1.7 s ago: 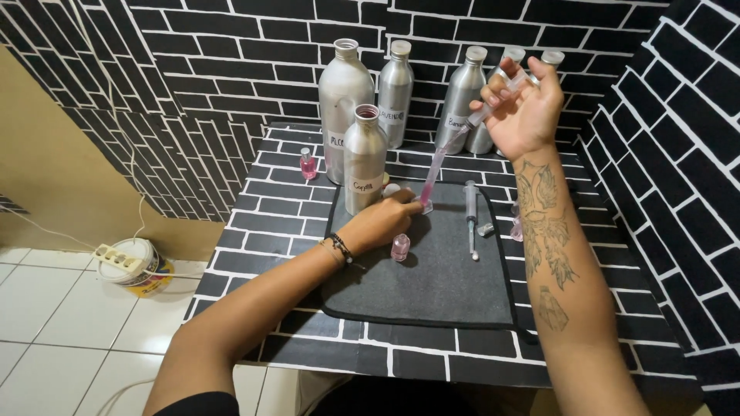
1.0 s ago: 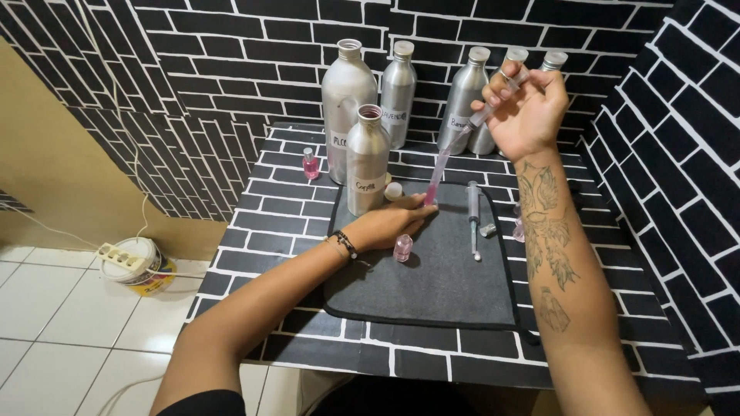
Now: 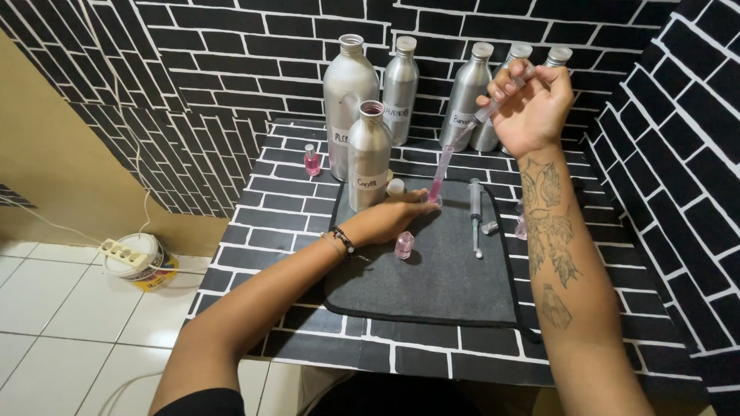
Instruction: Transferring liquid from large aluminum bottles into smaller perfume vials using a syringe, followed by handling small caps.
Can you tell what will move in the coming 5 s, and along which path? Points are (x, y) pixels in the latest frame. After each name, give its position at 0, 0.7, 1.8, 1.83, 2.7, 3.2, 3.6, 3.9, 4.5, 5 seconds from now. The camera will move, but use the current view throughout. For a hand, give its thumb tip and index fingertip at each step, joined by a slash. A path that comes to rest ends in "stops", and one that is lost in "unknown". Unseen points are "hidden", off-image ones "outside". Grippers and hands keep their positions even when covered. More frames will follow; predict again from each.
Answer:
large syringe with flexible tube: (499, 97) (502, 99) (502, 99) (502, 99) (502, 99) (503, 98) (509, 104) (521, 101) (522, 98) (517, 95)
small pink glass vial: (404, 245) (404, 245) (452, 261) stops
left hand: (412, 215)/(440, 205) (385, 262)/(409, 231) (446, 277)/(455, 255) (444, 277)/(455, 253) (443, 236)/(444, 201) (443, 234)/(444, 201) stops
right hand: (537, 68)/(519, 76) (539, 69)/(521, 78) (536, 70)/(522, 78) (536, 69)/(522, 78) (539, 75)/(523, 80) (532, 63)/(514, 69) (541, 58)/(518, 77) (576, 55)/(534, 78) (563, 64)/(538, 68) (545, 55)/(521, 63)

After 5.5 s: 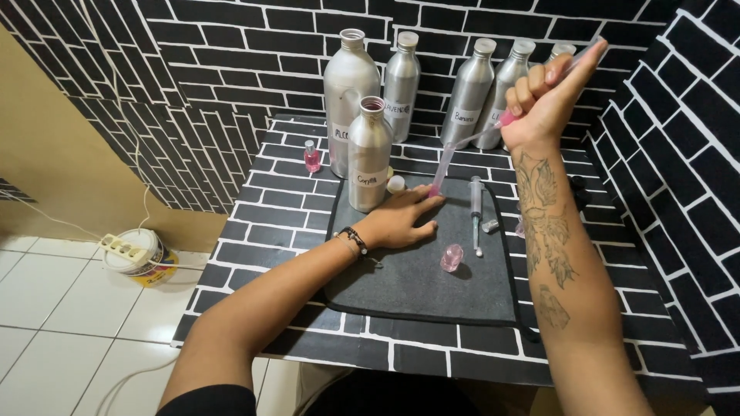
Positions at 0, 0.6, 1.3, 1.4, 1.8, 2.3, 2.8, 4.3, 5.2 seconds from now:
large syringe with flexible tube: (533, 94) (532, 96) (525, 93) (525, 93) (532, 92) (545, 92) (549, 88) (541, 91) (544, 85)
right hand: (604, 52)/(552, 84) (576, 64)/(550, 64) (545, 52)/(528, 55) (544, 49)/(529, 58) (583, 39)/(539, 80) (652, 68)/(549, 47) (595, 54)/(564, 38) (624, 48)/(559, 84) (598, 50)/(560, 76)

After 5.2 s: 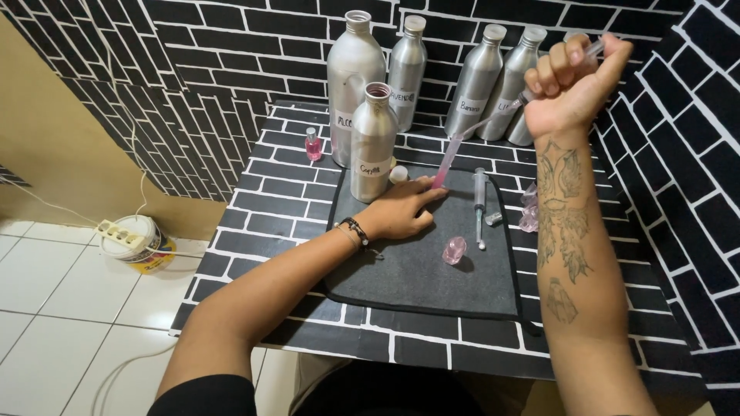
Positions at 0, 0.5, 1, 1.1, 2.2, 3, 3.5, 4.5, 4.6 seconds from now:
large syringe with flexible tube: (556, 74) (546, 72) (547, 70) (547, 70) (546, 76) (540, 71) (522, 71) (540, 81) (540, 81)
right hand: (615, 38)/(573, 64) (571, 27)/(548, 56) (577, 24)/(551, 55) (577, 24)/(551, 55) (666, 42)/(574, 80) (584, 29)/(555, 65) (548, 38)/(528, 47) (603, 35)/(551, 69) (615, 35)/(556, 73)

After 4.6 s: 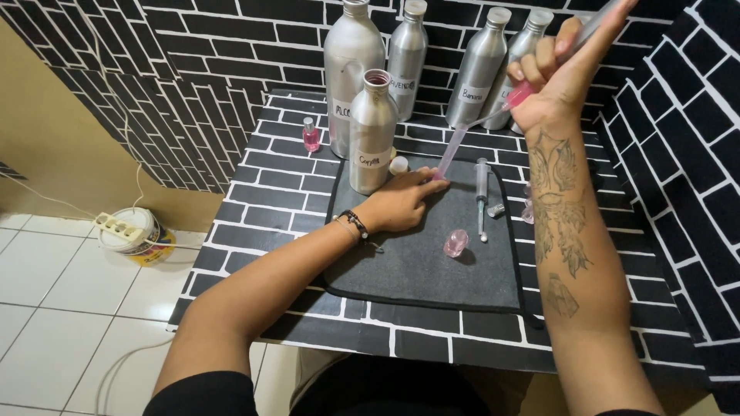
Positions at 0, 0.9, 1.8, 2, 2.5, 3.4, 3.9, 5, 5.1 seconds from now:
large syringe with flexible tube: (546, 67) (549, 73) (539, 61) (534, 64) (558, 31) (575, 24) (579, 25) (501, 92) (492, 99)
right hand: (627, 16)/(563, 58) (639, 21)/(582, 61) (578, 11)/(546, 19) (571, 18)/(542, 17) (567, 15)/outside (601, 2)/outside (602, 0)/outside (498, 84)/(503, 71) (486, 97)/(494, 84)

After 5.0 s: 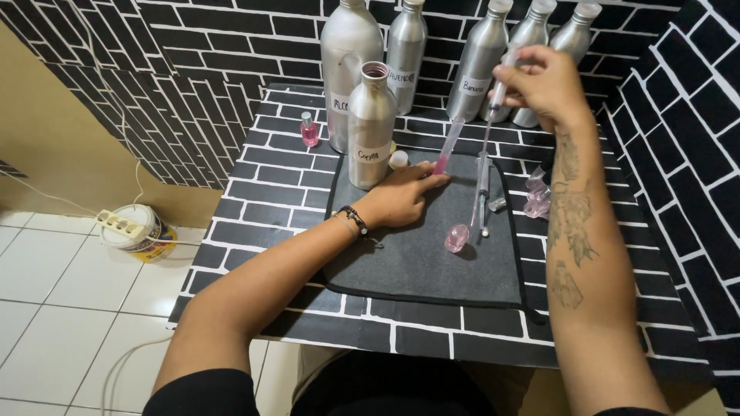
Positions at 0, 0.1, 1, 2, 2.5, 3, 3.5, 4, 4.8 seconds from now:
large syringe with flexible tube: (503, 83) (493, 91) (461, 158) (454, 163) stops
small pink glass vial: (457, 238) (457, 238) (457, 238) (457, 238) (457, 238) (457, 238) (455, 236) (415, 204) (416, 204)
clear plastic measuring cylinder: (447, 148) (447, 148) (447, 148) (446, 148) (445, 150) (445, 152) (445, 150) (443, 152) (474, 122)
left hand: (419, 199)/(449, 176) (420, 200)/(449, 176) (420, 196)/(447, 178) (420, 195)/(449, 176) (420, 202)/(449, 184) (430, 245)/(440, 216) (451, 252)/(451, 230) (418, 217)/(415, 204) (414, 216)/(416, 198)
right hand: (499, 75)/(504, 62) (488, 89)/(496, 75) (451, 157)/(459, 148) (450, 150)/(444, 129) (446, 150)/(443, 137) (446, 151)/(445, 140) (446, 150)/(443, 139) (442, 148)/(438, 134) (471, 116)/(474, 93)

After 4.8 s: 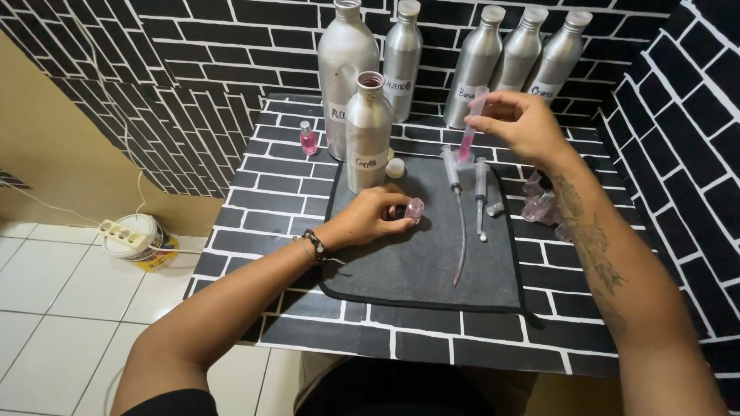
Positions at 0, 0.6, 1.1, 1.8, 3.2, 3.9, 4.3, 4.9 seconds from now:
small pink glass vial: (414, 210) (414, 210) (414, 210) (414, 210) (409, 199) stops
clear plastic measuring cylinder: (469, 129) (468, 128) (468, 129) (470, 138) (468, 136) (470, 134) (473, 127) (464, 156)
left hand: (413, 222)/(414, 205) (414, 222)/(415, 204) (414, 222)/(415, 205) (413, 222)/(415, 204) (411, 210)/(414, 191) (413, 213)/(414, 193) (411, 211)/(412, 190) (413, 209)/(414, 186)
right hand: (466, 123)/(469, 101) (465, 127)/(467, 103) (465, 122)/(467, 100) (464, 121)/(466, 103) (464, 118)/(463, 100) (465, 115)/(465, 98) (475, 106)/(475, 83) (457, 159)/(446, 129)

